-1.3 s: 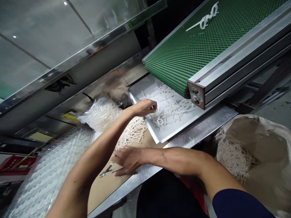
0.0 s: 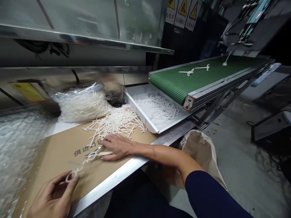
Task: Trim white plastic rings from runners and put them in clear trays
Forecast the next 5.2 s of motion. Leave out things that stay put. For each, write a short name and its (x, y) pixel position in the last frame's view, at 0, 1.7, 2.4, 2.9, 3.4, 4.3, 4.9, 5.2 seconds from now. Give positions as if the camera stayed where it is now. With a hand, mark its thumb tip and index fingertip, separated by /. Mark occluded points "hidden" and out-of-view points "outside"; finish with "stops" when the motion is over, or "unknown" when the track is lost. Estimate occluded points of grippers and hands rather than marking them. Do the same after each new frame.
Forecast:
cutting pliers with cream handles: (99, 154) (104, 142) (108, 141) (113, 142) (110, 144) (105, 149) (108, 145) (108, 143)
white plastic runner: (83, 165) (87, 164) (91, 163) (81, 172) (90, 166) (100, 168) (99, 165) (92, 159)
white plastic ring: (71, 176) (74, 173) (79, 172) (69, 180) (78, 175) (90, 174) (91, 173) (84, 168)
white plastic ring: (92, 156) (98, 156) (101, 158) (100, 159) (99, 160) (109, 163) (107, 157) (98, 150)
left hand: (76, 176)/(72, 173) (82, 173)/(78, 164) (86, 173)/(83, 166) (81, 176)/(80, 167) (83, 176)/(81, 169) (92, 177)/(93, 170) (91, 176)/(92, 173) (86, 169)/(85, 166)
right hand: (102, 158)/(100, 145) (105, 144)/(105, 137) (110, 144)/(108, 138) (111, 144)/(109, 138) unknown

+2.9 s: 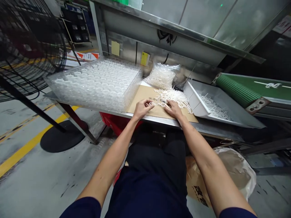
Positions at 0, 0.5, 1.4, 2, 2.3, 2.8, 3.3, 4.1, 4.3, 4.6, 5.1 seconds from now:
cutting pliers with cream handles: (166, 105) (165, 105) (163, 105) (168, 103) (171, 100) (168, 105) stops
white plastic runner: (154, 105) (157, 106) (159, 111) (159, 109) (158, 103) (160, 99) (161, 99) stops
white plastic ring: (148, 104) (151, 105) (154, 110) (155, 109) (154, 104) (156, 102) (157, 101) (158, 102) stops
white plastic ring: (163, 106) (162, 106) (164, 112) (164, 109) (162, 102) (164, 97) (165, 97) stops
left hand: (154, 105)/(152, 103) (154, 106)/(152, 104) (155, 111)/(155, 109) (155, 111)/(155, 110) (156, 105)/(154, 104) (157, 103)/(156, 101) (158, 103)/(157, 100) stops

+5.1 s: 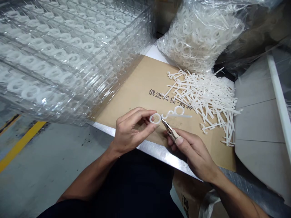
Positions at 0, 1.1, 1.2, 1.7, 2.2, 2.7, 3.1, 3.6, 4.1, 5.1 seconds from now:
cutting pliers with cream handles: (171, 131) (170, 127) (170, 127) (170, 129) (170, 129) (170, 129) (170, 129) (170, 129) (173, 130) (174, 140)
white plastic ring: (156, 119) (155, 118) (155, 118) (155, 119) (155, 120) (155, 119) (155, 119) (154, 117) (135, 123) outside
left hand: (156, 122)/(157, 114) (159, 125)/(156, 113) (159, 126)/(156, 113) (160, 129)/(156, 115) (161, 130)/(156, 116) (160, 126)/(157, 115) (159, 126)/(158, 115) (155, 123)/(156, 112) (136, 126)/(142, 115) outside
right hand: (175, 135)/(166, 142) (174, 132)/(172, 146) (174, 131)/(172, 145) (174, 132)/(165, 139) (173, 133)/(164, 139) (173, 133)/(165, 140) (173, 133)/(165, 139) (174, 133)/(171, 144) (174, 132)/(171, 144) (176, 146)/(169, 136)

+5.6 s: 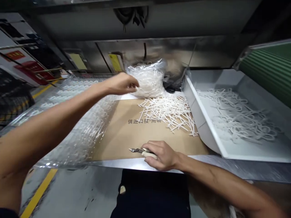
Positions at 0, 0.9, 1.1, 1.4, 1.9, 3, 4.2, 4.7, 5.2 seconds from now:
cutting pliers with cream handles: (144, 153) (139, 166) (140, 166) (142, 164) (147, 140) (148, 139) (148, 137) stops
white plastic runner: hidden (154, 130) (147, 128) (146, 128) (139, 124) (140, 128) (148, 131) hidden hidden
white plastic ring: hidden (144, 133) (141, 132) (141, 132) (133, 130) (133, 134) (135, 134) (131, 135) (131, 135)
left hand: (135, 91)/(138, 90) (145, 132)/(144, 132) (141, 132)/(141, 133) (142, 132)/(141, 129) (136, 132)/(133, 127) (137, 136)/(133, 130) (139, 137)/(136, 130) (137, 142)/(130, 132) (138, 142)/(130, 132)
right hand: (145, 159)/(142, 153) (141, 174)/(141, 162) (142, 174)/(140, 163) (145, 170)/(141, 160) (149, 144)/(146, 144) (149, 142)/(149, 147) (150, 139)/(149, 147) (149, 136)/(147, 144) (151, 138)/(150, 147)

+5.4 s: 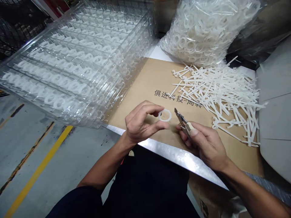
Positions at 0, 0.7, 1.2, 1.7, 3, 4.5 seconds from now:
cutting pliers with cream handles: (185, 124) (185, 124) (185, 124) (186, 124) (186, 126) (192, 124)
white plastic ring: (165, 116) (165, 115) (165, 114) (166, 114) (166, 117) (159, 106)
left hand: (174, 128)/(165, 110) (173, 126)/(165, 109) (172, 126)/(167, 108) (169, 124)/(171, 106) (174, 133)/(167, 113) (160, 110)/(163, 102)
right hand: (188, 128)/(181, 135) (188, 128)/(178, 132) (188, 127)/(177, 131) (189, 127)/(180, 136) (190, 127)/(178, 132) (194, 125)/(182, 119)

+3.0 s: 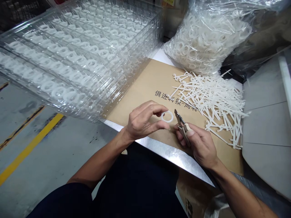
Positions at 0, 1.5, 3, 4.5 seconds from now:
cutting pliers with cream handles: (183, 126) (188, 125) (175, 137) hidden
white plastic ring: (167, 116) (161, 106) (137, 12) hidden
left hand: (174, 131)/(169, 112) (162, 109)/(165, 102) (143, 11)/(138, 13) unknown
right hand: (186, 128)/(175, 131) (191, 125)/(179, 120) (178, 143)/(174, 127) unknown

